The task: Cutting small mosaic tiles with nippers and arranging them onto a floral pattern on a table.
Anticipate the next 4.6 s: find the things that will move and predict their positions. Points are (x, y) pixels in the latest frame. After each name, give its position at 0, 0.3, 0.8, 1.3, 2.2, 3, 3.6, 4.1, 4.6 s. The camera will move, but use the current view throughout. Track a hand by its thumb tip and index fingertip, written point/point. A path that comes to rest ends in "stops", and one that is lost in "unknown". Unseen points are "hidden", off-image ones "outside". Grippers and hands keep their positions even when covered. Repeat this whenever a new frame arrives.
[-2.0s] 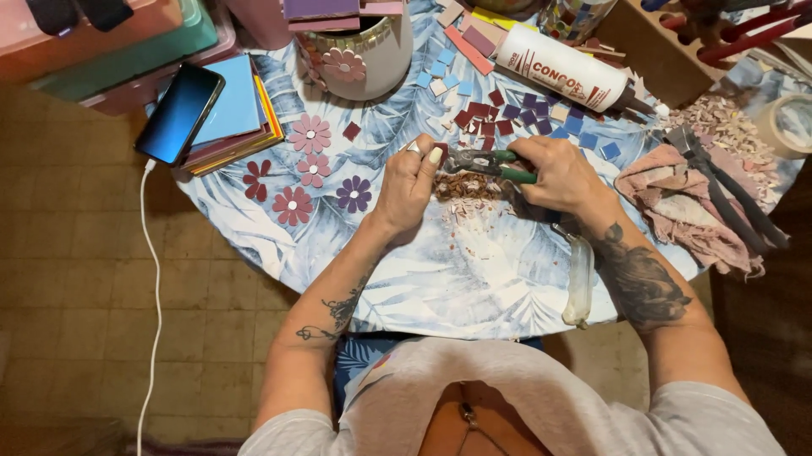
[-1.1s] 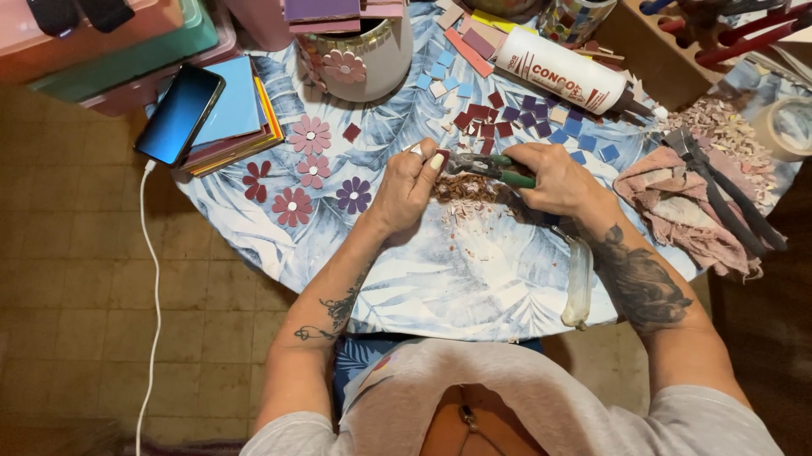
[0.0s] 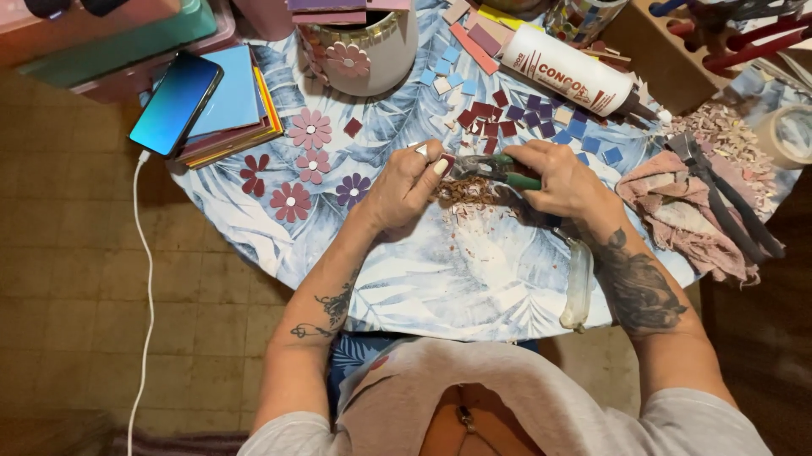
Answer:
right hand: (514, 181)/(504, 156) (513, 180)/(505, 163) (515, 186)/(503, 161) (516, 181)/(509, 163) (515, 182)/(506, 157) (511, 183)/(509, 166) (523, 181)/(508, 163) (518, 186)/(510, 163) (511, 182)/(519, 176)

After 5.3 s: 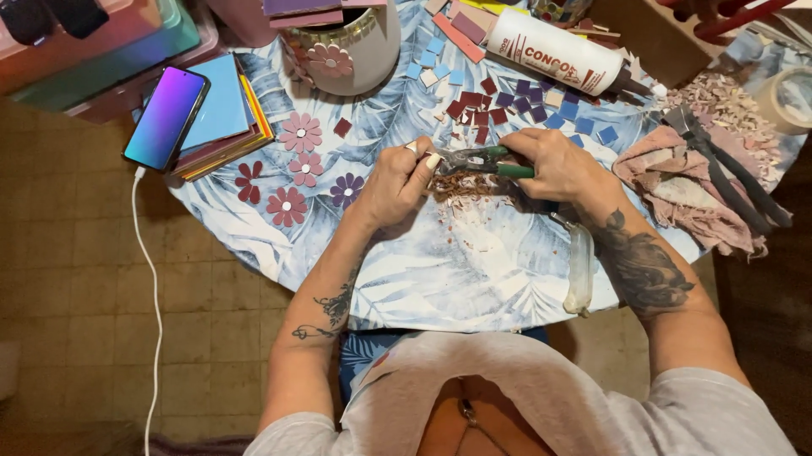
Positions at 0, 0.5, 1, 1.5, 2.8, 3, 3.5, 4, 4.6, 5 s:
right hand: (505, 169)/(499, 152) (504, 170)/(501, 156) (503, 172)/(497, 154) (508, 174)/(500, 156) (514, 177)/(499, 146) (509, 174)/(497, 149) (509, 169)/(509, 158) (507, 168)/(502, 144) (504, 166)/(514, 162) (502, 168)/(499, 147)

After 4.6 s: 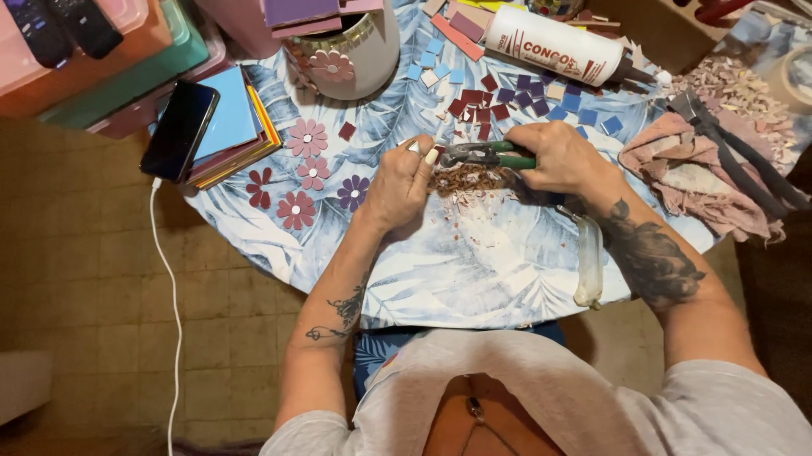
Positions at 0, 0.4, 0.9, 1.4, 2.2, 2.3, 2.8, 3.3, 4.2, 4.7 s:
green-handled tile nippers: (490, 155) (489, 152) (490, 154) (490, 152) (490, 153) (490, 153) (490, 154) (489, 150) (490, 141) (500, 131)
small dark red mosaic tile: (439, 148) (441, 149) (441, 150) (442, 153) (441, 154) (441, 153) (441, 154) (435, 145) (431, 140) (416, 129)
left hand: (430, 154)/(432, 167) (430, 152)/(431, 169) (432, 153)/(434, 170) (434, 157)/(433, 172) (431, 155)/(431, 173) (432, 155)/(430, 171) (435, 157)/(434, 172) (427, 151)/(434, 169) (421, 139)/(435, 156) (409, 136)/(412, 109)
right hand: (509, 161)/(518, 156) (506, 163)/(502, 141) (506, 161)/(506, 146) (507, 161)/(504, 140) (508, 164)/(505, 144) (509, 165)/(503, 142) (507, 162)/(508, 151) (516, 166)/(504, 143) (508, 153)/(505, 141) (516, 150)/(507, 129)

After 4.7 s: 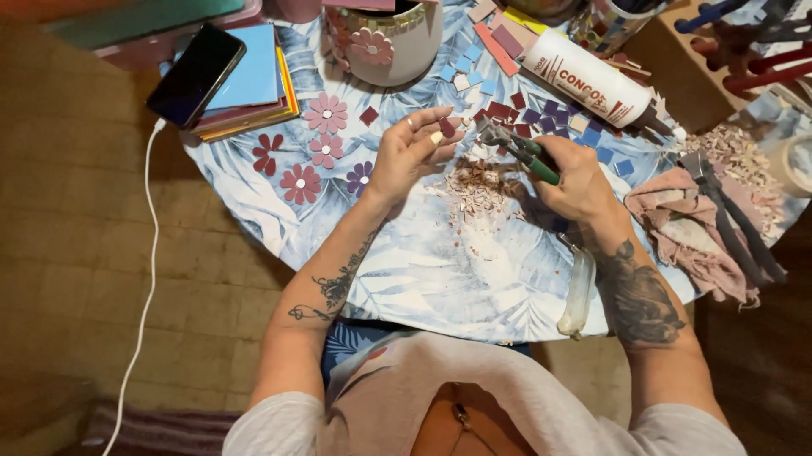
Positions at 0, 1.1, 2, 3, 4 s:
green-handled tile nippers: (523, 149) (511, 151) (508, 156) (499, 170) (500, 172)
left hand: (439, 134)/(447, 108) (431, 145)/(447, 105) (433, 136)/(446, 110) (439, 142)/(440, 105) (444, 135)/(441, 126)
right hand: (534, 171)/(530, 149) (529, 183)/(534, 148) (526, 187)/(534, 140) (512, 198)/(523, 153) (517, 200)/(524, 152)

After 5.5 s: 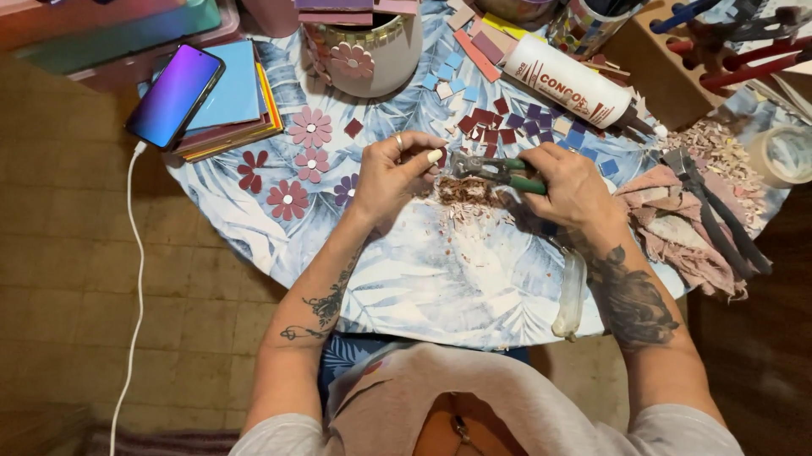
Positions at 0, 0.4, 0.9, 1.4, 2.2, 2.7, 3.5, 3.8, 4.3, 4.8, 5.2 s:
small dark red mosaic tile: (441, 157) (444, 162) (447, 163) (448, 161) (448, 161) (449, 163) (452, 168) (451, 169) (454, 169) (454, 171) (453, 178)
left hand: (436, 157)/(441, 141) (440, 162)/(443, 146) (441, 162)/(445, 149) (442, 161)/(442, 168) (443, 163)/(439, 181) (443, 164)/(440, 184) (445, 169)/(443, 185) (443, 169)/(441, 186) (447, 169)/(442, 185) (449, 173)/(443, 188) (448, 176)/(440, 192)
right hand: (520, 185)/(520, 162) (515, 195)/(510, 164) (517, 196)/(511, 164) (514, 196)/(511, 167) (517, 194)/(512, 168) (514, 189)/(511, 171) (514, 190)/(510, 165) (510, 186)/(510, 167) (512, 190)/(507, 168) stops

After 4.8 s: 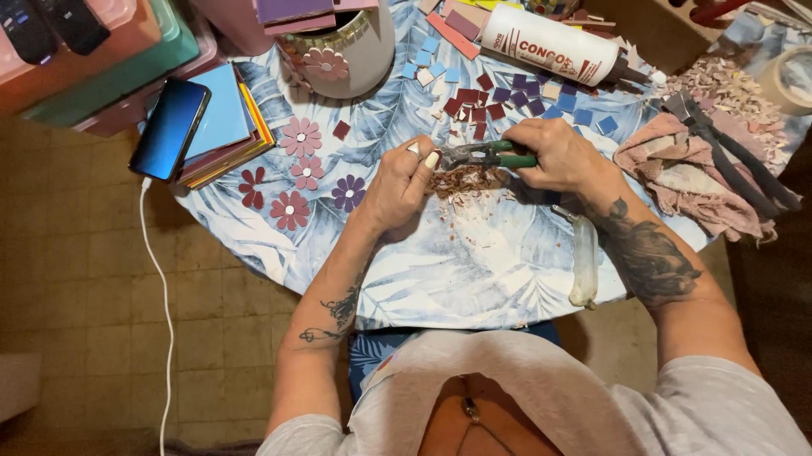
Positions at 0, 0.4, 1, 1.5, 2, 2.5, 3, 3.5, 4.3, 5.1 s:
green-handled tile nippers: (490, 155) (486, 158) (485, 151) (484, 152) (485, 153) (487, 152) (490, 154) (485, 164) (487, 170) (488, 171)
small dark red mosaic tile: (439, 153) (438, 161) (434, 146) (433, 147) (434, 150) (434, 149) (436, 154) (434, 169) (439, 179) (438, 184)
left hand: (433, 155)/(431, 172) (433, 159)/(428, 177) (429, 148)/(428, 167) (430, 150)/(429, 173) (425, 150)/(428, 172) (428, 150)/(431, 171) (427, 153)/(432, 175) (429, 167)/(424, 181) (435, 174)/(426, 190) (434, 177)/(424, 191)
right hand: (502, 159)/(503, 146) (506, 168)/(497, 146) (501, 160)/(497, 140) (501, 163)/(495, 141) (500, 164)/(494, 142) (501, 161)/(496, 139) (503, 160)/(504, 147) (501, 173)/(494, 150) stops

